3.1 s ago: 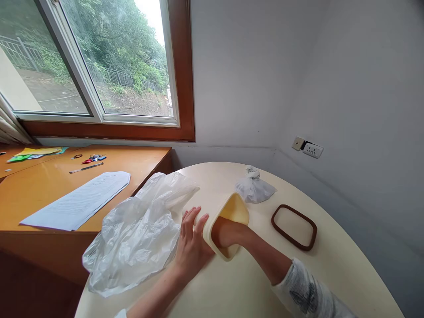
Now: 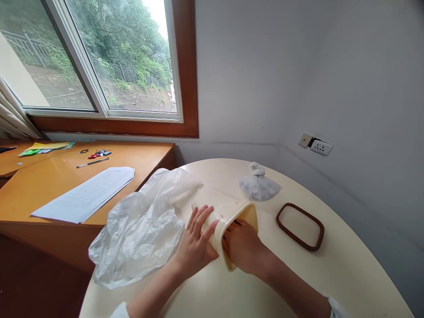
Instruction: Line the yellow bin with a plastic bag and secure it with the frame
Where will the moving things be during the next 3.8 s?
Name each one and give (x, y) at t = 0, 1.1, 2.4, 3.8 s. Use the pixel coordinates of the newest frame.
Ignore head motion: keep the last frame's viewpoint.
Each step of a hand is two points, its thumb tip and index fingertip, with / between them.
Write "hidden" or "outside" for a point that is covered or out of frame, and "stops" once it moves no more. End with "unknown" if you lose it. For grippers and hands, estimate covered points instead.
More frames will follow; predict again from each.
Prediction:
purple cloth: hidden (231, 240) (230, 243) (215, 228)
left hand: (218, 239)/(220, 220) (220, 243)/(215, 215) (211, 241)/(216, 217) (216, 240)/(205, 213)

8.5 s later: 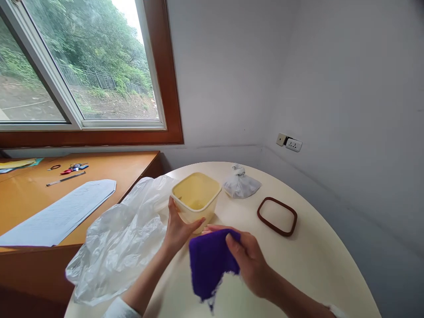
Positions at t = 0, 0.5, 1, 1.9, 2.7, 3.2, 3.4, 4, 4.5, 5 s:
yellow plastic bin: (196, 201) (199, 193) stops
purple cloth: (211, 261) (278, 211) (260, 223) (233, 265) (252, 270) (250, 269) (252, 266) (243, 274) (244, 272) (251, 259)
brown bin frame: (277, 216) (277, 216) (278, 219) (237, 241) (237, 246) (231, 245) (231, 243) (233, 243) (233, 238) (231, 246)
left hand: (202, 217)/(176, 193) (192, 208)/(176, 189) (204, 238)/(204, 229) (222, 259)/(231, 249) (220, 259)/(222, 262) (222, 265)/(219, 273) (226, 272)/(223, 268) (230, 288)/(226, 273) (226, 273)/(232, 261) (221, 264)/(225, 272)
right hand: (226, 235)/(208, 227) (278, 213)/(273, 201) (264, 228)/(256, 215) (250, 281)/(236, 278) (255, 269)/(247, 268) (251, 264)/(246, 263) (253, 261)/(249, 263) (243, 267)/(241, 268) (244, 265)/(242, 264) (257, 254)/(245, 258)

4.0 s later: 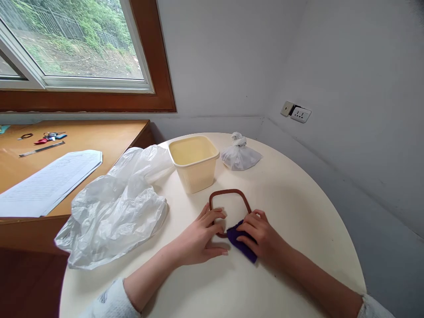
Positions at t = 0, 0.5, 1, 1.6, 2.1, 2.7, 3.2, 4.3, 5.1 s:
purple cloth: (241, 241) (241, 239) (249, 227) (280, 194) (289, 192) (297, 200) stops
brown bin frame: (231, 213) (231, 208) (229, 215) (229, 212) (233, 214) (239, 209) (304, 198) (298, 201) (298, 201)
left hand: (226, 252)/(223, 240) (223, 239)/(229, 229) (218, 232)/(222, 239) (218, 231)/(221, 235) (219, 233)/(225, 232) (217, 226)/(222, 225) (215, 226)/(221, 226) (202, 223)/(190, 235) (199, 230)/(187, 242)
right hand: (240, 233)/(238, 234) (240, 232)/(239, 231) (255, 222)/(242, 225) (288, 195)/(279, 189) (289, 197)/(283, 189) (247, 233)/(245, 234) (286, 206)/(287, 209) (252, 228)/(260, 240) unknown

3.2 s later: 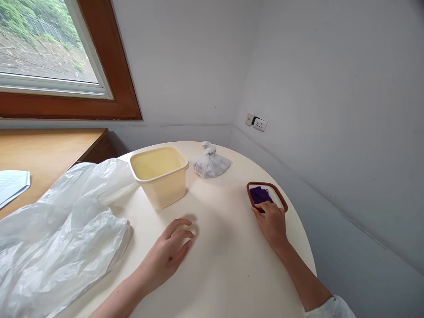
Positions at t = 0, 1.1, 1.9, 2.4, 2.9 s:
large white plastic bag: (65, 237) (65, 237) (65, 237) (65, 237) (73, 250)
left hand: (187, 242)/(194, 241) (173, 242)/(158, 260) (169, 251)/(154, 269) (89, 244)/(92, 246) (53, 251)/(49, 249)
right hand: (254, 207)/(256, 210) (226, 236)/(233, 246) unknown

